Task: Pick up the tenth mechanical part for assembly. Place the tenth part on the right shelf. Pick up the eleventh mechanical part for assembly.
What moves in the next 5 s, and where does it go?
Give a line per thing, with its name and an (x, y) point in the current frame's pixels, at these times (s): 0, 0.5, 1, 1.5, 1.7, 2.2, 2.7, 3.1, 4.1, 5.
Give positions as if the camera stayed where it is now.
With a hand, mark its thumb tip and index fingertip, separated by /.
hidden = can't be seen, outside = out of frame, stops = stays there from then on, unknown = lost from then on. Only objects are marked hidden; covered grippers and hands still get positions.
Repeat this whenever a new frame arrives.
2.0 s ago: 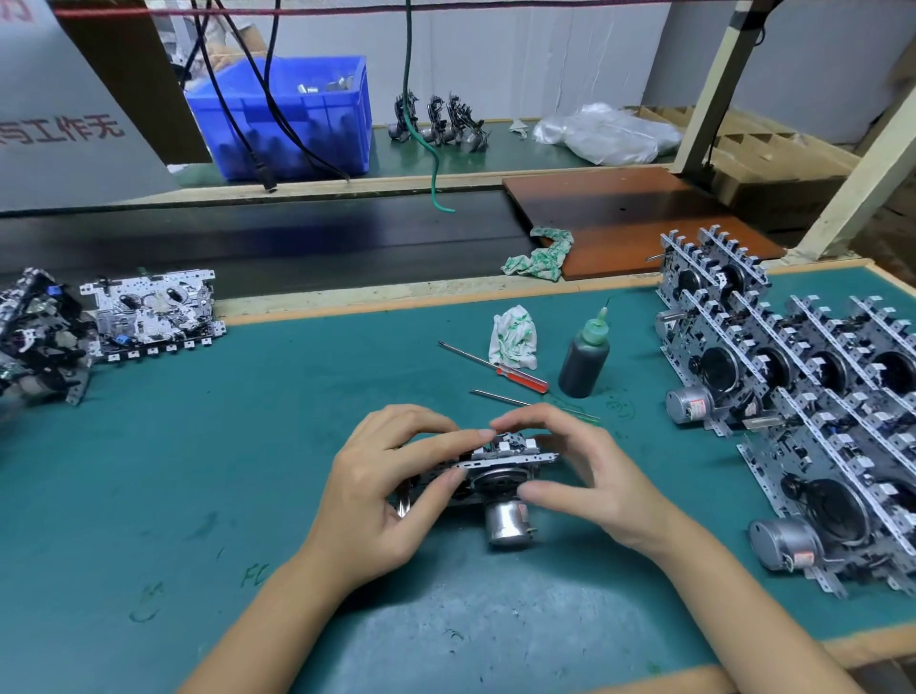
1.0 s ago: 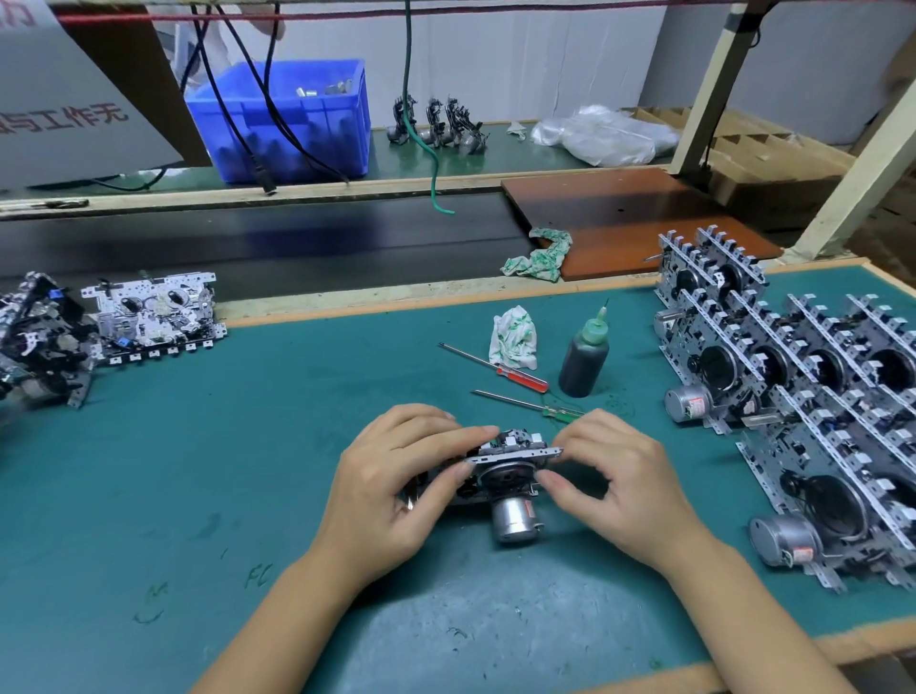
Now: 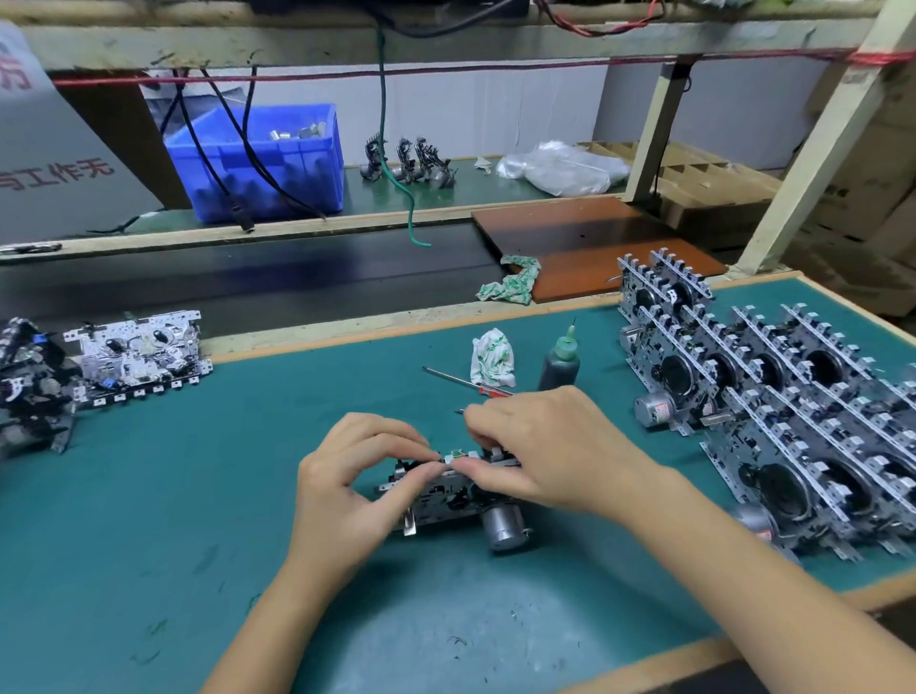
metal cassette mechanism with motor: (461, 494) (628, 405) outside outside outside outside outside hidden hidden hidden
metal cassette mechanism with motor: hidden hidden hidden hidden hidden hidden hidden outside outside (348, 423)
metal cassette mechanism with motor: (36, 389) (36, 389) (36, 389) (36, 389) (36, 389) (36, 389) (36, 389) (36, 389) outside (221, 421)
left hand: (445, 460)/(438, 462) (590, 362)/(563, 351) outside outside outside outside (706, 409)/(685, 409) (245, 566)/(246, 556) outside (353, 464)/(346, 447)
right hand: (452, 464)/(497, 451) (587, 380)/(638, 386) outside outside outside outside (712, 400)/(715, 409) (266, 564)/(272, 533) outside (389, 428)/(397, 431)

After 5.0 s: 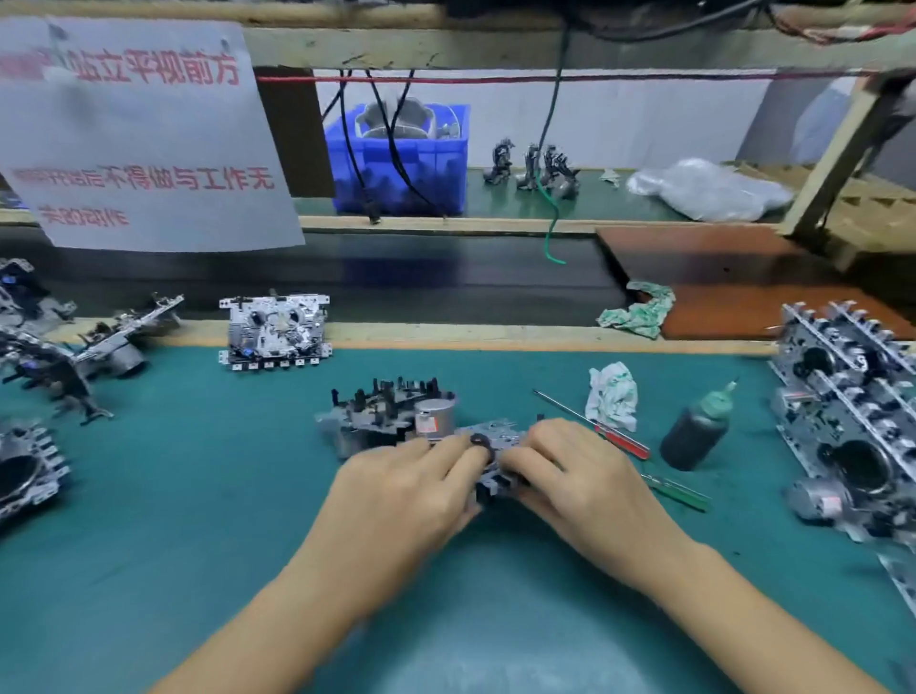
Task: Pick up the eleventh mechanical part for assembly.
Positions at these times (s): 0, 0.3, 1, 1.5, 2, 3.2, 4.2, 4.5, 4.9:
metal cassette mechanism with motor: (479, 451) (579, 497) (573, 494) (576, 496) (581, 498) (595, 498) (603, 538) (617, 552) (615, 553)
dark oil bottle with green nozzle: (697, 431) (697, 431) (697, 431) (697, 431) (697, 431) (697, 431) (726, 425) (691, 455) (678, 458)
left hand: (473, 492)/(463, 469) (590, 594)/(568, 482) (521, 478)/(485, 403) (562, 564)/(540, 422) (563, 569)/(544, 422) (559, 588)/(542, 428) (579, 483)/(584, 468) (595, 497)/(600, 476) (588, 495)/(601, 475)
right hand: (511, 458)/(515, 462) (581, 528)/(592, 523) (627, 467)/(611, 448) (629, 471)/(606, 458) (639, 464)/(622, 459) (680, 431)/(753, 399) (764, 399)/(704, 402) (700, 430)/(662, 437) (674, 433)/(657, 439)

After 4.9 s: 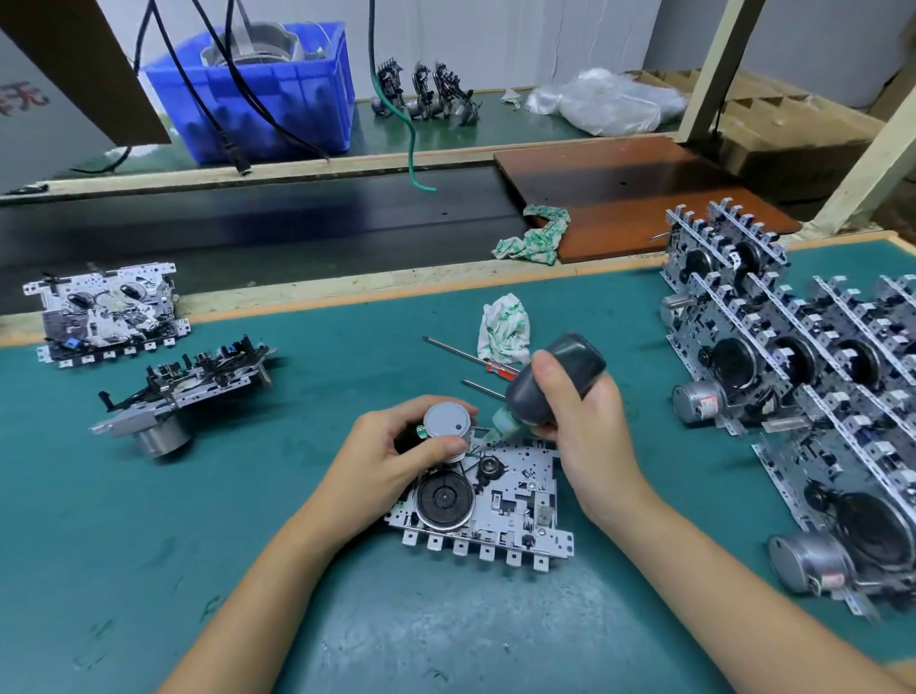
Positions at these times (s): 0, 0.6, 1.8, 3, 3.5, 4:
metal cassette mechanism with motor: (481, 497) (481, 497) (397, 436) (438, 447) (445, 456) (435, 458)
dark oil bottle with green nozzle: (550, 384) (548, 384) (531, 402) (566, 350) (581, 357) (581, 357)
left hand: (465, 439)/(479, 415) (465, 437)/(479, 415) (398, 471)/(371, 493) (410, 390)/(401, 371) (433, 431)/(417, 376) (413, 438)/(412, 409)
right hand: (540, 359)/(533, 367) (538, 361)/(534, 359) (529, 377)/(505, 379) (538, 355)/(575, 326) (599, 349)/(637, 327) (464, 526)/(420, 367)

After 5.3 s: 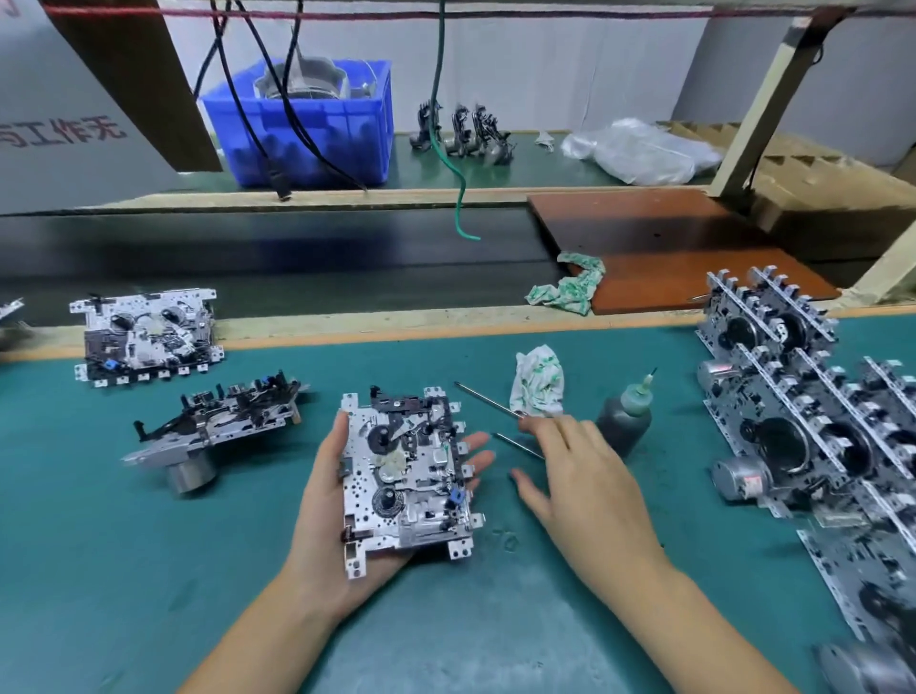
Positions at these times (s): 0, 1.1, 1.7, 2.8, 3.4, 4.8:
metal cassette mechanism with motor: (409, 475) (441, 505) (446, 505) (453, 509) (441, 495) (447, 506)
green-handled screwdriver: (521, 446) (587, 585) (592, 592) (605, 596) (573, 538) (596, 595)
left hand: (369, 407)/(457, 415) (398, 436)/(447, 468) (401, 431)/(448, 466) (408, 422)/(490, 462) (365, 420)/(478, 458) (404, 425)/(488, 465)
right hand: (513, 471)/(521, 439) (486, 517)/(513, 573) (482, 506)/(527, 581) (483, 519)/(563, 575) (518, 441)/(481, 470) (479, 502)/(541, 593)

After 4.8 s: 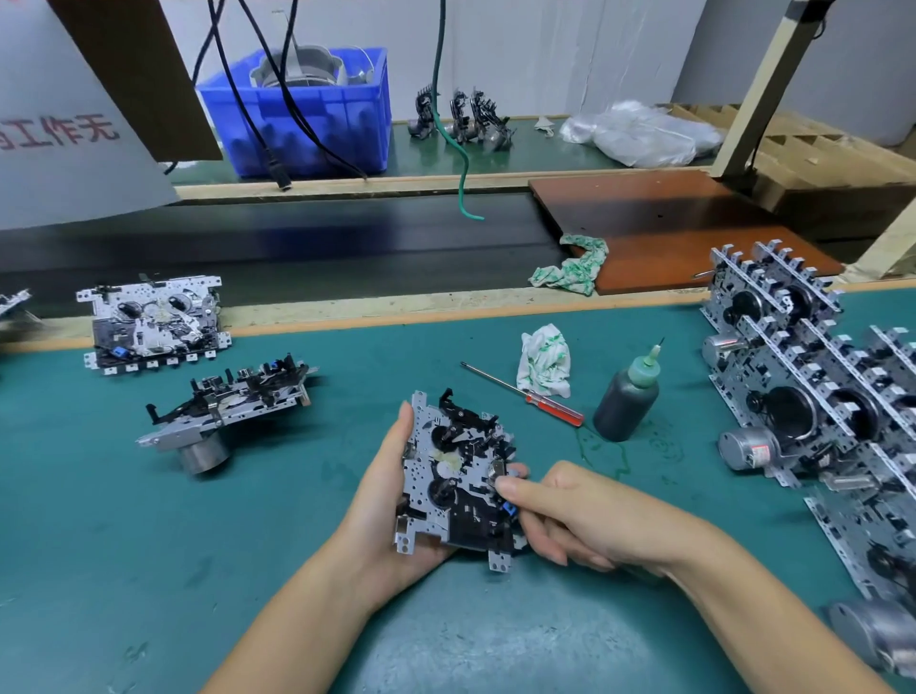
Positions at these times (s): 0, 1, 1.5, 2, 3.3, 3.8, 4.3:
metal cassette mechanism with motor: (458, 479) (457, 468) (447, 513) (496, 473) (498, 473) (491, 473) (499, 471)
green-handled screwdriver: (608, 558) hidden hidden hidden (578, 438) stops
left hand: (414, 402)/(498, 439) (380, 397)/(494, 444) (393, 378)/(484, 486) (501, 558)/(411, 541) (504, 575)/(413, 551) (491, 542)/(408, 551) (477, 542)/(401, 548)
right hand: (490, 474)/(555, 558) (558, 419)/(560, 455) (509, 548)/(519, 473) (533, 525)/(575, 496) (522, 525)/(586, 499) (528, 533)/(576, 507) (540, 524)/(588, 507)

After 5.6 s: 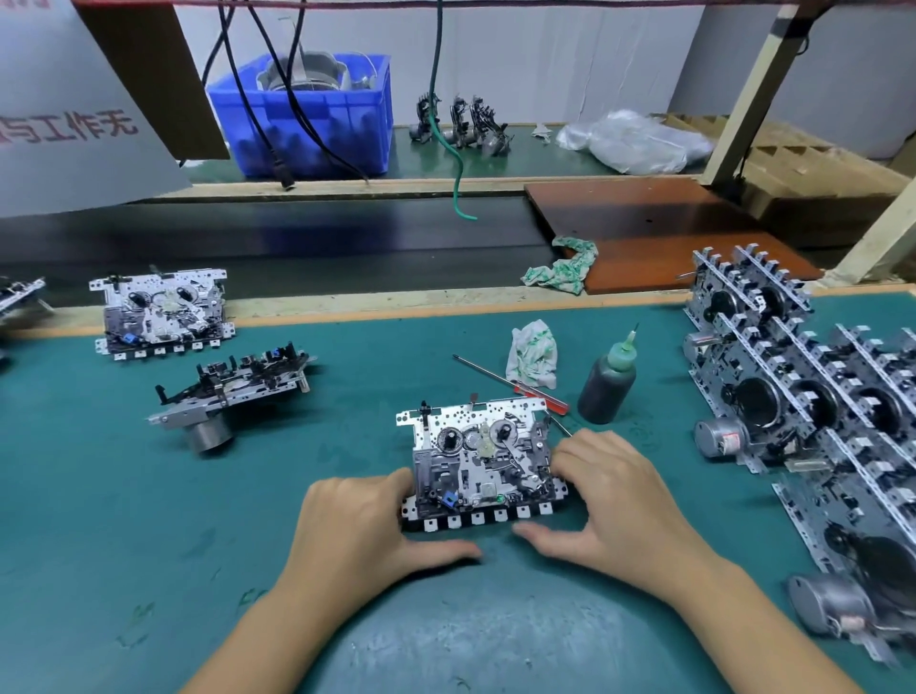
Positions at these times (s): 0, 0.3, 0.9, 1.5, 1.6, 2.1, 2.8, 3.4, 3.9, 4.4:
metal cassette mechanism with motor: (481, 464) (478, 467) (487, 484) (491, 476) (497, 479) (499, 481) (502, 476) (502, 483) stops
left hand: (481, 554)/(397, 530) (475, 553)/(391, 540) (422, 472)/(388, 527) (486, 455)/(491, 418) (498, 459)/(516, 439) (493, 447)/(512, 436) (496, 445)/(512, 412) (501, 450)/(511, 412) (498, 449)/(520, 441) (499, 448)/(521, 430)
right hand: (513, 517)/(567, 497) (508, 515)/(564, 501) (543, 444)/(569, 506) (506, 492)/(507, 437) (505, 493)/(504, 440) (503, 496)/(494, 439) (539, 477)/(567, 485) (503, 492)/(506, 445) (540, 486)/(531, 427) (549, 517)/(566, 493)

